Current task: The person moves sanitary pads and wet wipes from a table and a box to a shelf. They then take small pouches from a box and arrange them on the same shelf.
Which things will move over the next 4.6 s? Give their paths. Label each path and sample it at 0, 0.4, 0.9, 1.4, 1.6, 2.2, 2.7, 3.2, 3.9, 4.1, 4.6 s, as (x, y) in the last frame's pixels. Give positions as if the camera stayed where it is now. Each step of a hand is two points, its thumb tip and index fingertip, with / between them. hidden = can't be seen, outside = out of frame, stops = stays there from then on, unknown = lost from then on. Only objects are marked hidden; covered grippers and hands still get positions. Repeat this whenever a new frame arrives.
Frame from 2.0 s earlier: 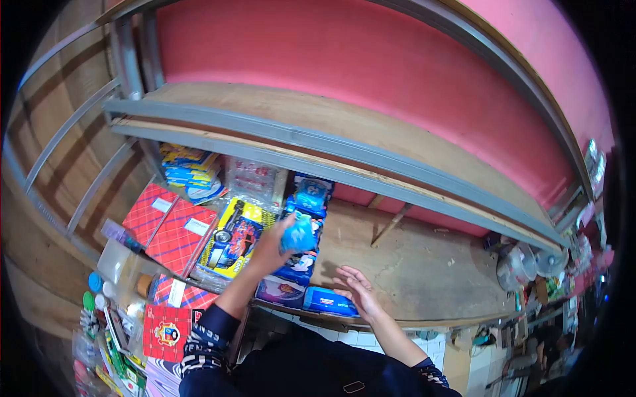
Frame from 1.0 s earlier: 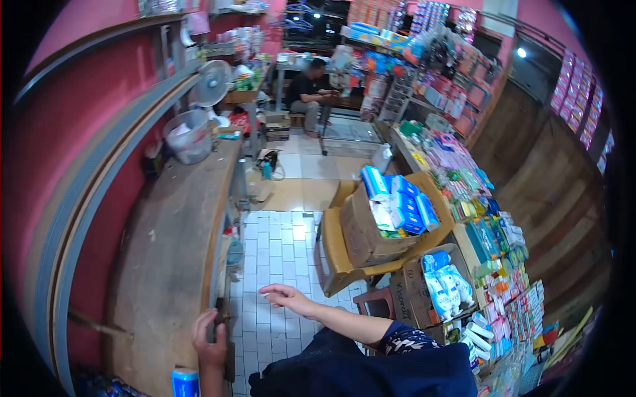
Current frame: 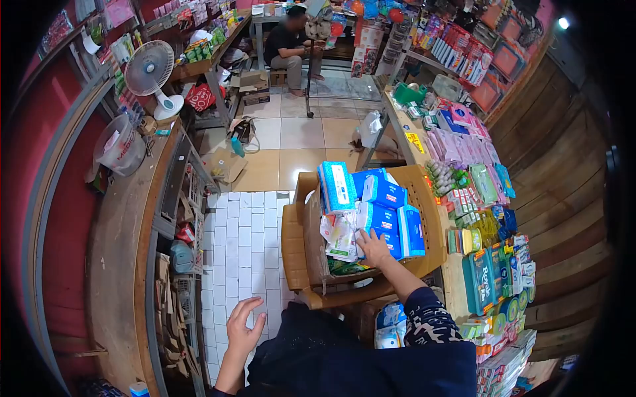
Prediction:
blue tissue pack: (384, 244) (383, 243) (354, 248) (303, 255) (283, 259) (271, 274) (281, 337) (267, 336) (165, 380) (126, 384) outside
blue tissue pack: (386, 194) (386, 194) (386, 194) (388, 195) (385, 191) (389, 194) (403, 180) (293, 255) (162, 341) (122, 348) (108, 380)
left hand: (264, 315)/(260, 303) (263, 307)/(261, 295) (311, 256)/(304, 246) (305, 289)/(282, 259) (289, 301)/(270, 266) (275, 308)/(260, 274) (314, 332)/(288, 316) (270, 357)/(266, 322) (196, 375)/(172, 358) (154, 377)/(131, 363) (126, 388)/(109, 381)
right hand: (361, 262)/(357, 240) (367, 256)/(366, 239) (347, 271)/(356, 261) (375, 205)/(367, 194) (375, 198)/(367, 193) (376, 199)/(373, 194) (418, 189)/(427, 168) (319, 262)/(322, 231) (183, 342)/(170, 317) (140, 347)/(125, 323) (114, 371)/(102, 359)

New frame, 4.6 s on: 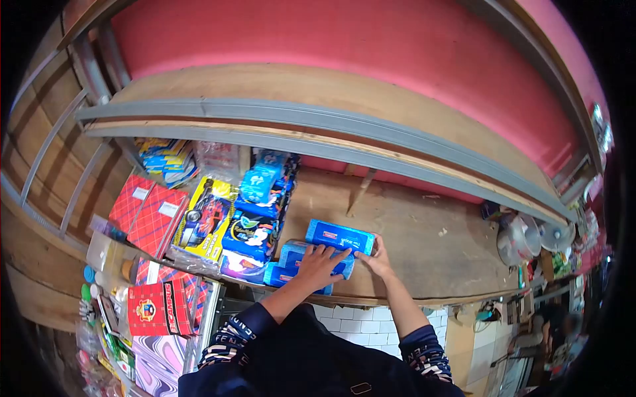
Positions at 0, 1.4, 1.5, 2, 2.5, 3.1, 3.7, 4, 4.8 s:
blue tissue pack: (340, 238) (310, 235) stops
left hand: (339, 277)/(348, 249) (393, 308)/(400, 273) (412, 338)/(426, 305) outside outside outside outside outside outside
right hand: (354, 255)/(367, 235) (408, 286)/(418, 278) (428, 319)/(435, 312) outside outside outside outside outside unknown

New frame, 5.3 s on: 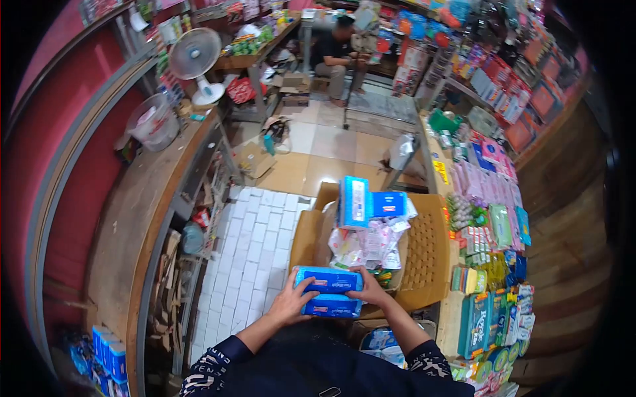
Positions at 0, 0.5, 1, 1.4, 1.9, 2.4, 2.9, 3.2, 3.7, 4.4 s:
blue tissue pack: (331, 306) (211, 313) (97, 339) (83, 341) (95, 334) stops
blue tissue pack: (329, 281) (203, 286) (92, 323) (78, 331) (89, 327) stops
left hand: (309, 318)/(316, 295) (201, 331)/(188, 311) (104, 354)/(90, 344) (90, 350)/(77, 343) (94, 339)/(85, 335) (92, 331)/(84, 330) (93, 330)/(85, 329) (88, 313)/(78, 309) (213, 307)/(209, 286) (303, 281)/(308, 262)
right hand: (347, 295)/(350, 271) (215, 294)/(205, 269) (95, 328)/(83, 314) (79, 329)/(68, 321) (87, 323)/(80, 316) (90, 320)/(84, 316) (82, 331)/(74, 322) (101, 313)/(94, 305) (233, 285)/(235, 271) (379, 202)/(376, 187)

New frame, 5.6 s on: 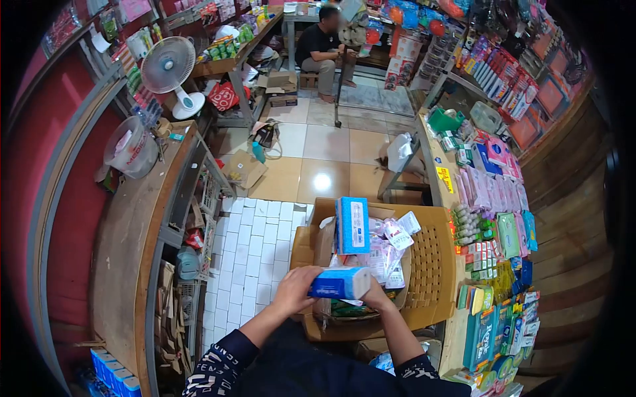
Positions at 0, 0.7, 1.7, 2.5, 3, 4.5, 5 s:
blue tissue pack: (339, 283) (270, 317) (206, 378) (115, 391) outside outside outside
blue tissue pack: (353, 225) (351, 226) (192, 319) (97, 361) (83, 363) (91, 362) (91, 360)
left hand: (320, 299)/(321, 271) (265, 330)/(265, 309) (222, 370)/(213, 353) (136, 382)/(122, 373) outside/(111, 393) outside (106, 393)/(96, 393)
right hand: (348, 292)/(353, 266) (350, 220)/(355, 220) (215, 327)/(188, 324) (106, 366)/(88, 354) (89, 367)/(82, 372) (89, 364)/(82, 361) (99, 388)/(93, 391)

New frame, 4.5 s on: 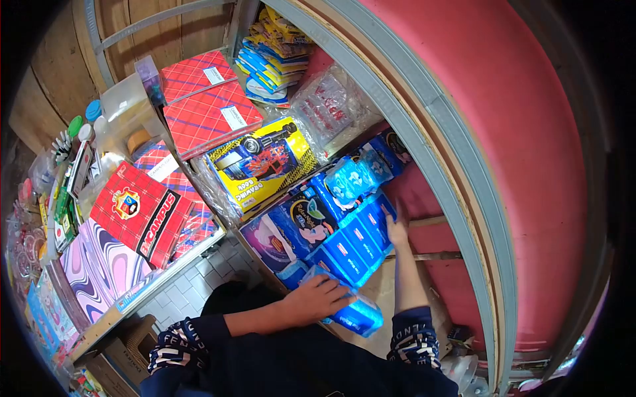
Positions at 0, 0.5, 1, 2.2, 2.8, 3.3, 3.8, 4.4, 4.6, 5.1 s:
blue tissue pack: (346, 306) (368, 282) (406, 212) (399, 202) (393, 206) stops
left hand: (328, 310)/(354, 296) (360, 286)/(379, 269) (342, 313)/(350, 287) (342, 311)/(350, 285) (328, 314)/(344, 289) (340, 333)/(359, 319) outside outside unknown
right hand: (388, 212)/(399, 197) (378, 295)/(383, 257) (408, 221)/(422, 203) (404, 218)/(405, 217) (409, 225)/(400, 224) (378, 296)/(394, 283) outside outside outside outside

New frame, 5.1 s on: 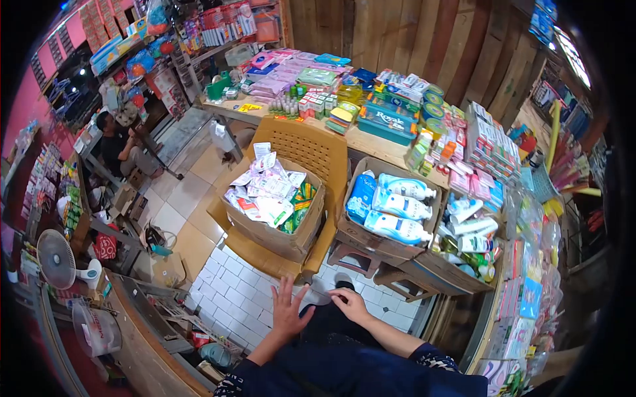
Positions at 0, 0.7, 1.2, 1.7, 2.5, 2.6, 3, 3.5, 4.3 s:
white and red pouch: (247, 207) (247, 207) (247, 203) (262, 207) (280, 251) (280, 253) (284, 285) (310, 389) outside
white and green pouch: (273, 212) (273, 212) (273, 212) (273, 212) (268, 212) (269, 213) (272, 199) (279, 388) outside
left hand: (313, 307)/(307, 285) (291, 240)/(276, 222) (281, 246)/(261, 232) (277, 225)/(253, 207) (289, 248)/(284, 252) (290, 250)/(285, 253) (292, 279)/(286, 282) (320, 390)/(306, 389) outside
right hand: (333, 298)/(330, 293) (285, 193)/(282, 190) (255, 219)/(243, 214) (267, 207)/(258, 207) (280, 216)/(274, 200) (283, 217)/(276, 201) (269, 193)/(265, 190) (275, 394)/outside outside

